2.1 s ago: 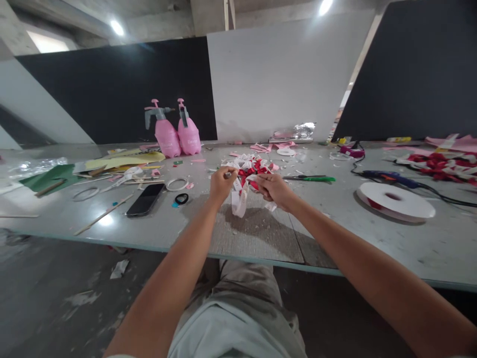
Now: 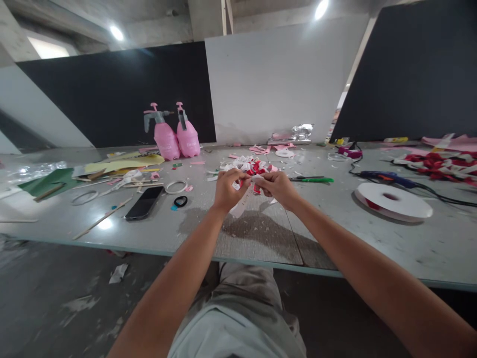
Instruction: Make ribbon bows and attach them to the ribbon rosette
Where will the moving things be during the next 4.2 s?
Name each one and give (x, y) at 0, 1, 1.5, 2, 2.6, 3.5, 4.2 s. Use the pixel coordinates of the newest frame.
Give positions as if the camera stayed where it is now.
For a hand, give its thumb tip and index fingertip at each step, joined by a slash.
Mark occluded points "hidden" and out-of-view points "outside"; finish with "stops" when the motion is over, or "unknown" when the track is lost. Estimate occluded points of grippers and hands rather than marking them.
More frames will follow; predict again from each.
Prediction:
white ribbon strip: (243, 199) (247, 204) (248, 205) (246, 203) (243, 198) (254, 180) (258, 169)
left hand: (251, 180)/(251, 180) (252, 186)/(253, 187) (249, 188)/(250, 189) (244, 184)/(244, 184) (247, 174)/(247, 180) (252, 181)/(246, 183) (244, 171)/(242, 181)
right hand: (254, 178)/(258, 188) (251, 185)/(256, 195) (250, 187)/(255, 196) (249, 184)/(255, 195) (250, 182)/(256, 193) (262, 174)/(268, 183) (278, 161)/(285, 170)

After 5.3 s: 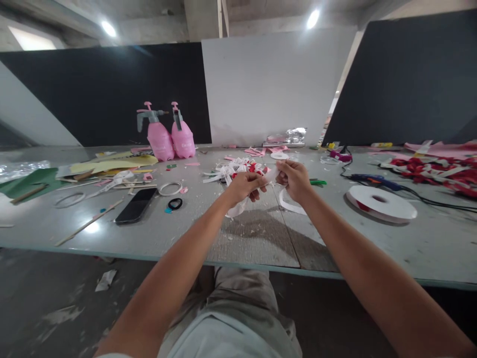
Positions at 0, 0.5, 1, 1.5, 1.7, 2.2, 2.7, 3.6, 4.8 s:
white ribbon strip: (271, 182) (267, 174) (260, 180) (253, 186) (251, 184) (256, 182) (256, 182) (244, 200) (248, 195)
left hand: (271, 178)/(265, 187) (262, 175)/(254, 183) (261, 175)/(259, 177) (258, 187)/(252, 189) (256, 182)/(250, 185) (258, 182)/(252, 188) (257, 181)/(251, 185) stops
right hand: (276, 161)/(284, 172) (272, 166)/(280, 176) (259, 182)/(258, 181) (256, 186)/(255, 187) (256, 186)/(254, 184) (263, 177)/(262, 178) (256, 175)/(261, 183) (258, 172)/(260, 182) (256, 177)/(263, 185)

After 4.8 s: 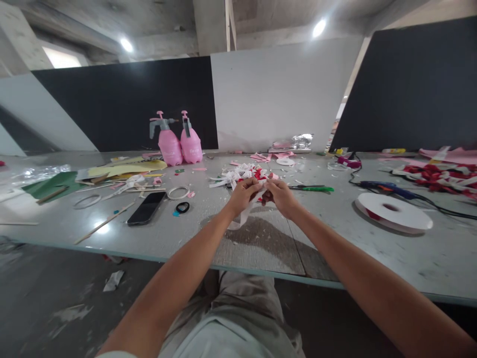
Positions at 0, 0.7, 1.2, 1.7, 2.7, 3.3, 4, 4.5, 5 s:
white ribbon strip: (253, 201) (256, 204) (259, 203) (256, 199) (241, 216) (240, 220) (244, 214) (270, 185) (264, 191)
left hand: (263, 184)/(258, 190) (265, 176)/(260, 187) (265, 174)/(259, 183) (265, 178)/(260, 187) (264, 187)/(262, 189) (261, 190)/(265, 190) (261, 181)/(258, 184) (272, 192)/(267, 193) (270, 188)/(267, 192)
right hand: (261, 183)/(268, 191) (267, 176)/(269, 189) (267, 173)/(268, 186) (266, 174)/(268, 187) (266, 186)/(262, 187) (262, 190)/(261, 187) (262, 177)/(262, 188) (283, 165)/(284, 169) (271, 171)/(272, 174)

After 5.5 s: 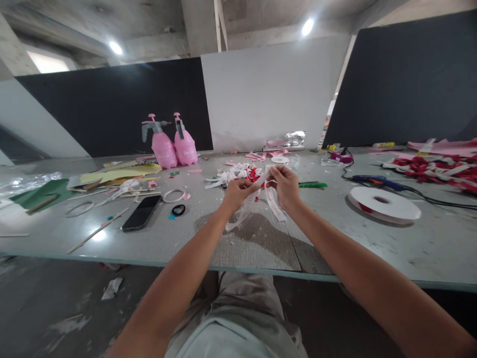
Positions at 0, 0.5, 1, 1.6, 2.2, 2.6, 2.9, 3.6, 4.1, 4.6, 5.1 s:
left hand: (261, 185)/(254, 192) (253, 178)/(262, 188) (260, 186)/(259, 192) (256, 182)/(253, 188) (257, 182)/(253, 187) (262, 186)/(254, 192) (254, 178)/(252, 188) (257, 186)/(255, 189) (248, 182)/(246, 196) (246, 192)/(245, 196) (247, 182)/(242, 189)
right hand: (270, 166)/(272, 172) (270, 168)/(271, 171) (273, 167)/(271, 171) (264, 173)/(263, 175) (266, 173)/(266, 177) (264, 174)/(264, 178) (275, 168)/(273, 169) (273, 171)/(273, 161) (298, 158)/(292, 154) (292, 160)/(291, 158) (300, 163)/(298, 161)

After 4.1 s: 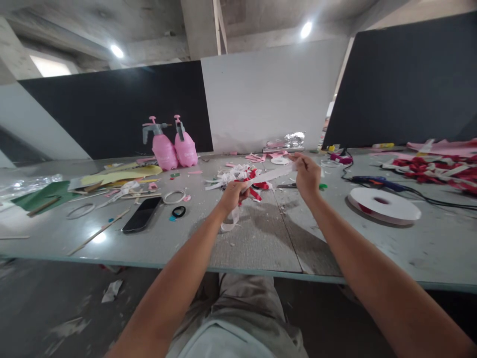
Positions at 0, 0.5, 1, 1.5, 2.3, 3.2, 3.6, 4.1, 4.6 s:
white ribbon strip: (262, 177) (259, 191) (259, 180) (255, 180) (256, 185) (259, 186) (259, 186) (258, 183) (251, 188)
left hand: (248, 183)/(246, 197) (246, 193)/(245, 197) (247, 183)/(242, 190) (238, 185)/(237, 189) (258, 182)/(260, 189) (258, 190)/(252, 192) (258, 192)/(252, 194) (257, 184)/(255, 188) (255, 187)/(256, 186)
right hand: (298, 159)/(292, 156) (291, 161)/(290, 159) (299, 164)/(297, 162) (300, 161)/(299, 158) (268, 171)/(264, 169) (265, 174)/(262, 173) (263, 175)/(260, 174) (271, 170)/(267, 169) (264, 181)/(256, 179)

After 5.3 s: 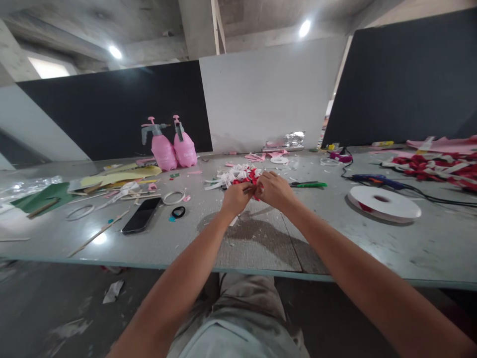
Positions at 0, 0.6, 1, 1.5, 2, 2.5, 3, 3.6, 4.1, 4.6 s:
white ribbon strip: (235, 218) (233, 219) (233, 220) (232, 220) (233, 220) (233, 218) (248, 187) (230, 217) stops
left hand: (254, 190)/(258, 189) (252, 186)/(253, 186) (253, 189)/(254, 188) (252, 189)/(253, 188) (253, 190)/(252, 187) (250, 188)/(251, 186) (249, 184)/(250, 188) (246, 179)/(253, 185) (252, 181)/(247, 191) (253, 183)/(248, 192)
right hand: (259, 187)/(258, 188) (258, 184)/(254, 184) (258, 187)/(255, 188) (254, 189)/(254, 188) (256, 189)/(253, 189) (257, 188)/(251, 186) (269, 177)/(267, 178) (261, 184)/(260, 185) (257, 183)/(256, 184) (256, 185)/(253, 186)

